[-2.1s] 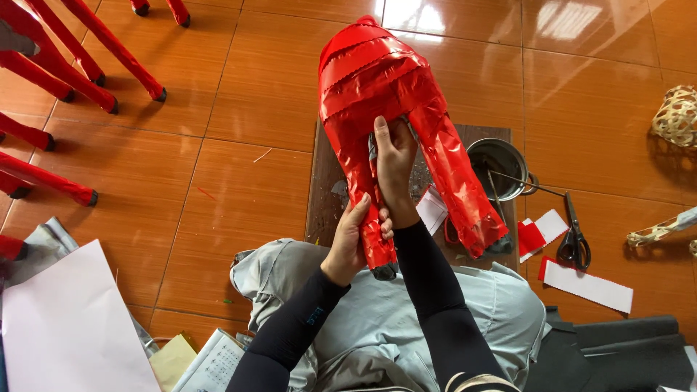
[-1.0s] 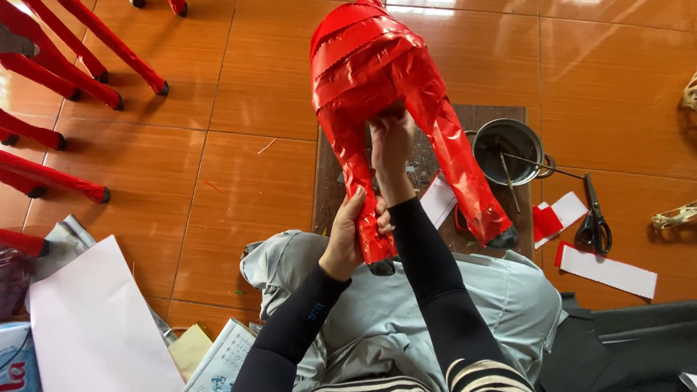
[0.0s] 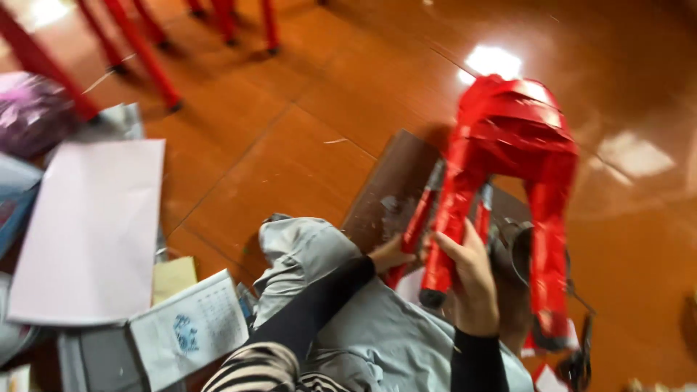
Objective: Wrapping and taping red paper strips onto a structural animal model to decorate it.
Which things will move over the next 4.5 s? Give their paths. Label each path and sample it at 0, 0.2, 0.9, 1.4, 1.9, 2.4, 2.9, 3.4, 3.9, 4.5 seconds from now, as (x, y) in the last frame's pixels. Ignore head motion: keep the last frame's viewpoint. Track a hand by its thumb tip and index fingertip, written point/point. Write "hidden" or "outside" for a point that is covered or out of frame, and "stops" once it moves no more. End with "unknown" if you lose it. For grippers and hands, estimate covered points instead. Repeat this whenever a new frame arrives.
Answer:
red paper-covered horse model: (510, 147) (508, 106) (459, 136) (442, 163) (421, 147) (428, 143) (424, 142) (423, 116) stops
red and white paper strip: (549, 324) (549, 324) (549, 324) (549, 324) (549, 324) (549, 324) (549, 324) (549, 324) (555, 325) (584, 337)
left hand: (418, 259)/(428, 244) (408, 225)/(404, 211) (339, 184)/(332, 168) (348, 176)/(341, 164) (347, 173)/(338, 163) (353, 172)/(344, 160) (347, 174)/(325, 150) (401, 329)/(421, 313) (407, 328)/(423, 312) (416, 298)/(420, 285)
right hand: (437, 235)/(438, 221) (428, 264)/(427, 237) (429, 216)/(435, 214) (420, 217)/(436, 208) (422, 221)/(445, 209) (418, 220)/(448, 209) (396, 261)/(398, 258) (463, 287)/(467, 285) (552, 328)/(562, 324) (597, 350)/(620, 346)

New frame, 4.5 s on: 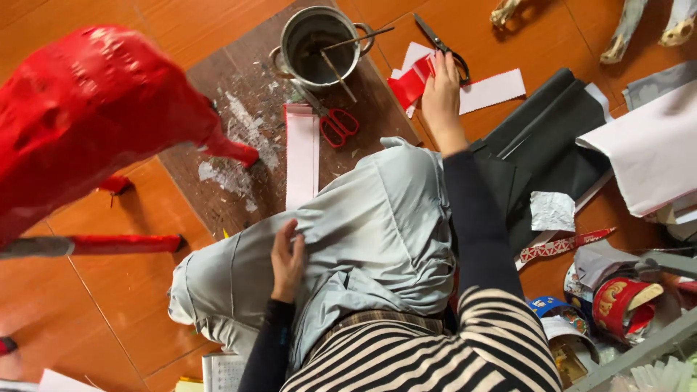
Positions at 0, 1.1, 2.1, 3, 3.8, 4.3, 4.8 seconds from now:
red and white paper strip: (414, 81) (283, 241) (208, 235) (239, 230) (148, 241) (200, 241) (188, 251)
wooden glue brush: (339, 76) (318, 93) (208, 227) (178, 207) (243, 240) (236, 174) (236, 174)
left hand: (300, 235)/(294, 221) (264, 221)/(272, 219) (171, 244)/(155, 224) (229, 246)/(226, 220) (129, 258)/(132, 241) (176, 255)/(183, 234) (175, 276)/(185, 262)
right hand: (431, 75)/(437, 51) (339, 119)/(334, 100) (279, 218)/(258, 210) (246, 220)/(245, 221) (287, 203)/(271, 200) (282, 121)/(292, 124) (171, 240)/(166, 235)

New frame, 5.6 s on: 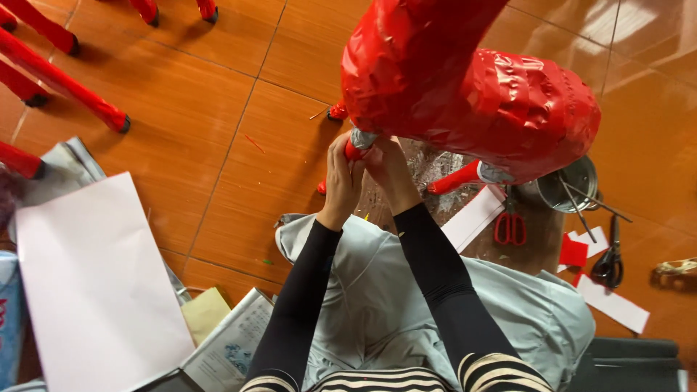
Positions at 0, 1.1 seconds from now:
right hand: (374, 132)/(368, 120) (368, 124)/(353, 122)

